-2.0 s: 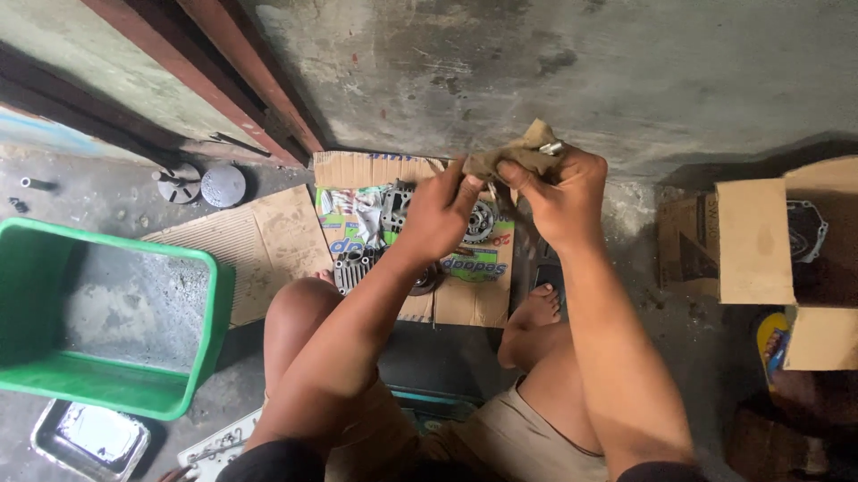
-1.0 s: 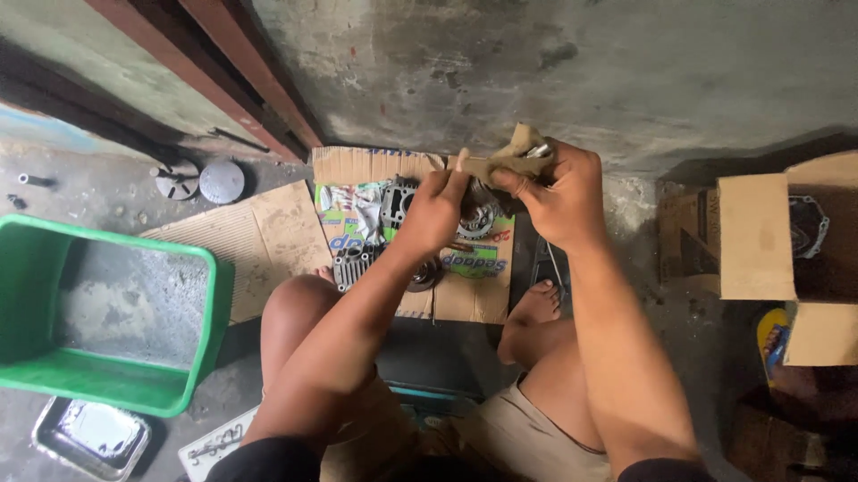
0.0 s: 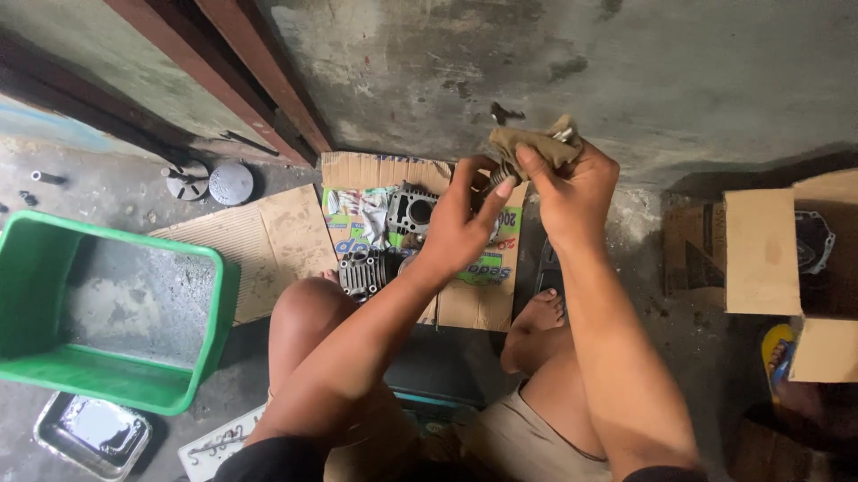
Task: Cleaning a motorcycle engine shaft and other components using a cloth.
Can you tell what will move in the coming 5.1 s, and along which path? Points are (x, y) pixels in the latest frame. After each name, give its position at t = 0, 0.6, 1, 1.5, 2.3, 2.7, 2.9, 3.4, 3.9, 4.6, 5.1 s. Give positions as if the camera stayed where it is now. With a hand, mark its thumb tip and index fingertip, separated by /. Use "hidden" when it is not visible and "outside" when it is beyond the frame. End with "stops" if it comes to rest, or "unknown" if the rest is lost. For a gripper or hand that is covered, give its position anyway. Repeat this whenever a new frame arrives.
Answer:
metal gear shift shaft with spring and lever arm: (499, 175) (485, 205) (487, 191) (487, 178) (485, 181) (474, 177) (460, 196) (461, 206) (485, 182) (460, 151) (475, 139)
olive-brown cleaning cloth: (532, 145) (510, 167) (536, 145) (551, 140) (546, 141) (533, 150) (515, 175) (500, 172) (590, 117) (462, 155) (505, 155)
left hand: (506, 182)/(497, 166) (485, 202)/(495, 204) (470, 172)/(475, 215) (498, 190)/(475, 173) (498, 188)/(484, 172) (470, 164)/(467, 171) (459, 166)/(453, 181) (475, 203)/(464, 231) (476, 171)/(480, 183) (427, 138)/(457, 121) (441, 138)/(472, 124)
right hand: (521, 138)/(524, 145) (507, 167)/(512, 185) (542, 145)/(537, 181) (547, 138)/(545, 177) (540, 139)/(539, 176) (528, 146)/(529, 175) (507, 170)/(520, 196) (486, 174)/(496, 195) (595, 120)/(572, 143) (469, 188)/(455, 175) (505, 159)/(490, 137)

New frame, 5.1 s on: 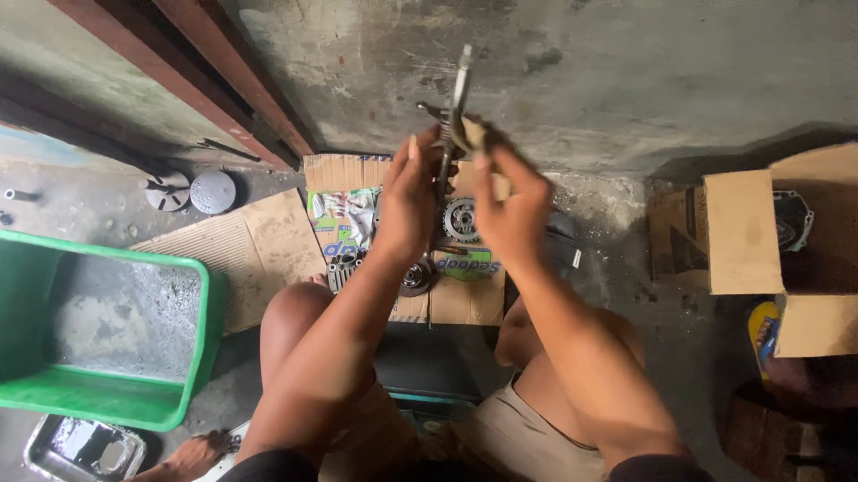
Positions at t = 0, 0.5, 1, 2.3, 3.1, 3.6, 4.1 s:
metal gear shift shaft with spring and lever arm: (450, 135) (458, 137) (458, 139) (468, 153) (460, 139) (459, 149) (442, 141)
olive-brown cleaning cloth: (480, 150) (494, 133) (485, 146) stops
left hand: (415, 136)/(447, 120) (425, 151)/(446, 131) (443, 154)/(454, 149) (474, 166)/(472, 136) (430, 143)/(442, 144) (426, 149)/(436, 147) (421, 127)/(436, 131)
right hand: (481, 154)/(464, 133) (486, 167)/(492, 151) (472, 151)/(453, 154) (492, 150)/(487, 172) (494, 142)/(501, 166) (465, 156)/(478, 145) (472, 162)/(487, 147)

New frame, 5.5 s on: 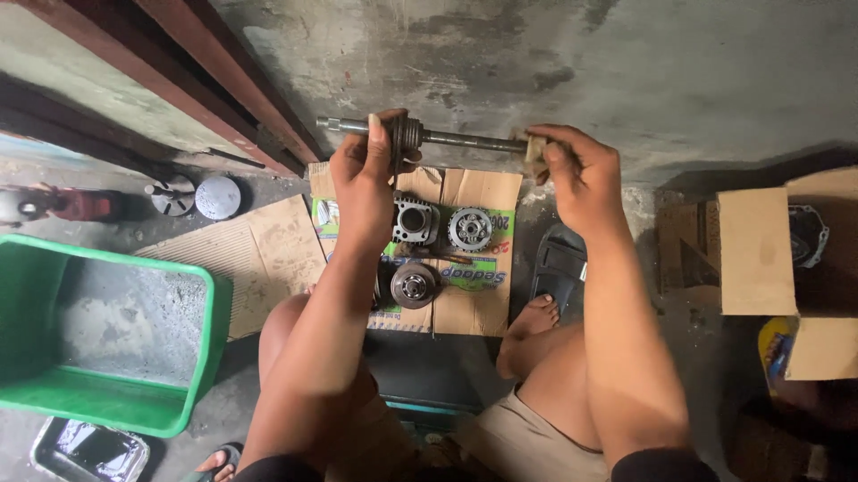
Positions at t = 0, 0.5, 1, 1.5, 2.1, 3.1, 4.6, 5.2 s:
metal gear shift shaft with spring and lever arm: (418, 135) (397, 125) (414, 134) (448, 148) (429, 146) (449, 162) (404, 161) (424, 212)
olive-brown cleaning cloth: (538, 155) (558, 125) (556, 127) (588, 111) (585, 113) (528, 143) (610, 156) (439, 224)
left hand: (374, 121)/(401, 111) (350, 118)/(382, 114) (377, 119)/(405, 116) (418, 140)/(433, 131) (393, 143)/(419, 133) (414, 158)/(437, 156) (372, 150)/(373, 152) (401, 194)/(420, 189)
right hand: (552, 141)/(526, 135) (576, 133)/(565, 104) (564, 132)/(551, 120) (607, 121)/(586, 106) (601, 128)/(584, 87) (519, 135)/(504, 149) (631, 152)/(617, 148) (442, 212)/(440, 183)

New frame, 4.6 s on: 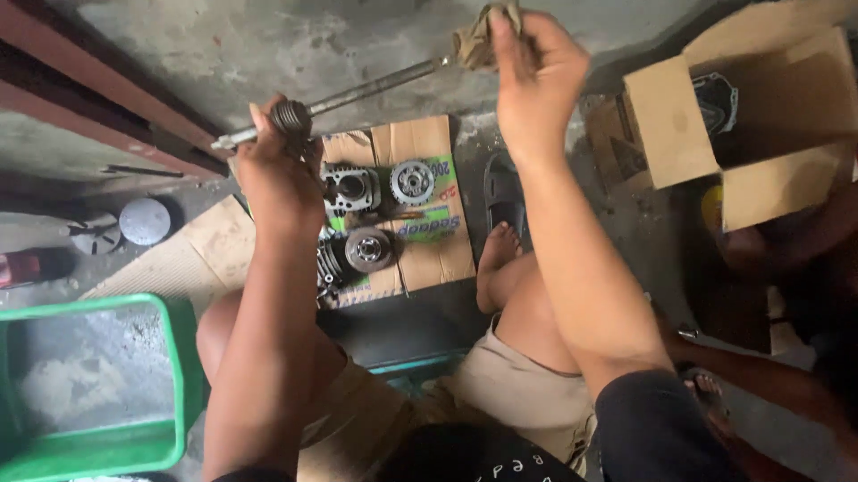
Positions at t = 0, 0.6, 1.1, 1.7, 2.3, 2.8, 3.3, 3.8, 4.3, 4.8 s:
metal gear shift shaft with spring and lever arm: (303, 114) (332, 155) (286, 156) (313, 160) (313, 156) (262, 156) (254, 170) (344, 180) (339, 177) (335, 152)
olive-brown cleaning cloth: (483, 39) (351, 162) (383, 135) (327, 166) (384, 159) (392, 154) (420, 106) (337, 141) (332, 183) (379, 125)
left hand: (263, 108)/(268, 113) (301, 141)/(321, 133) (238, 145)/(262, 131) (293, 150)/(303, 141) (273, 145)/(286, 140) (210, 142)/(227, 138) (198, 151)/(216, 156) (365, 192)/(337, 161) (355, 192)/(325, 153) (348, 179)/(307, 159)
right hand: (497, 26)/(488, 31) (351, 150)/(334, 117) (377, 133)/(397, 150) (326, 179)/(300, 128) (384, 167)/(373, 144) (397, 166)/(385, 146) (418, 113)/(408, 131) (346, 140)/(345, 132) (342, 204)/(338, 169) (350, 133)/(368, 134)

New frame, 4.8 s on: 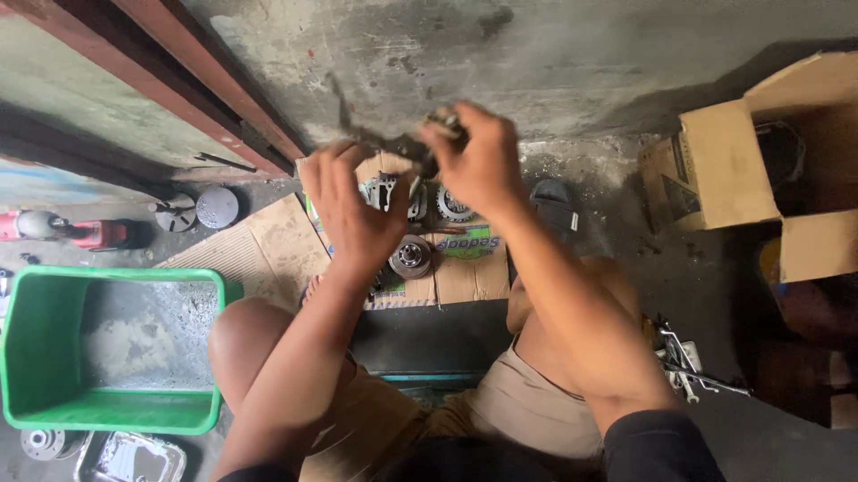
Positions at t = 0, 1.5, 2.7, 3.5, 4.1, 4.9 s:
metal gear shift shaft with spring and lever arm: (399, 147) (390, 188) (398, 189) (407, 195) (399, 187) (408, 195)
olive-brown cleaning cloth: (441, 127) (426, 164) (431, 143) (424, 141) (438, 149) (439, 200)
left hand: (406, 173)/(376, 149) (377, 160)/(377, 187) (392, 169)/(380, 191) (400, 173)/(389, 194) (387, 162)/(384, 188) (398, 171)/(387, 194)
right hand: (415, 132)/(430, 135) (416, 181)/(417, 182) (438, 137)/(445, 128) (457, 127)/(457, 139) (468, 163)/(484, 172) (442, 192)/(433, 182)

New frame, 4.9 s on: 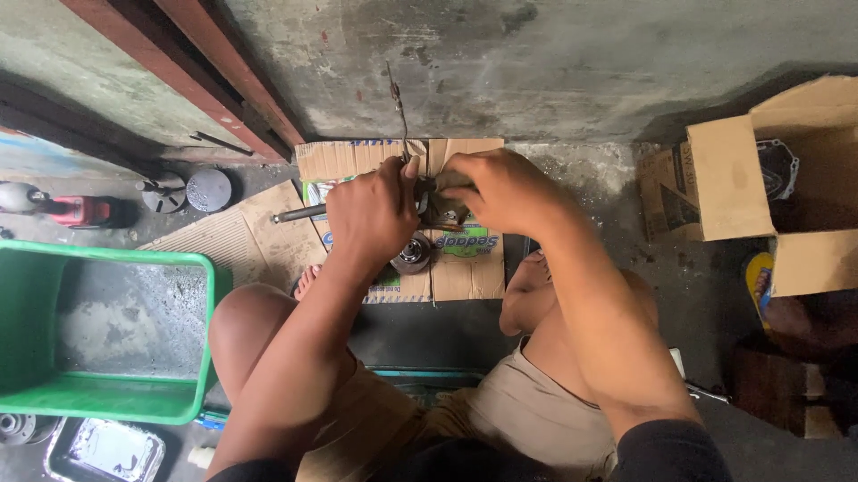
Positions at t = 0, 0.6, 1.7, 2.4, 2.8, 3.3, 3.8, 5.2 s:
metal gear shift shaft with spring and lever arm: (420, 189) (420, 191) (483, 144) (453, 176) (432, 169) (424, 171) (408, 153) (412, 160)
olive-brown cleaning cloth: (450, 195) (433, 206) hidden hidden hidden hidden (434, 177) (445, 184)
left hand: (413, 164)/(398, 187) (418, 182)/(402, 197) (361, 148)/(289, 110) (455, 182)/(448, 168) (420, 156)/(428, 156) (433, 170)/(438, 153) (405, 149)/(396, 144) (409, 138)/(401, 155)
right hand: (455, 188)/(445, 177) (454, 202)/(437, 194) (497, 158)/(513, 177) (445, 196)/(478, 208) (444, 194)/(454, 182) (425, 180)/(433, 205) (421, 188)/(447, 204) (440, 194)/(445, 202)

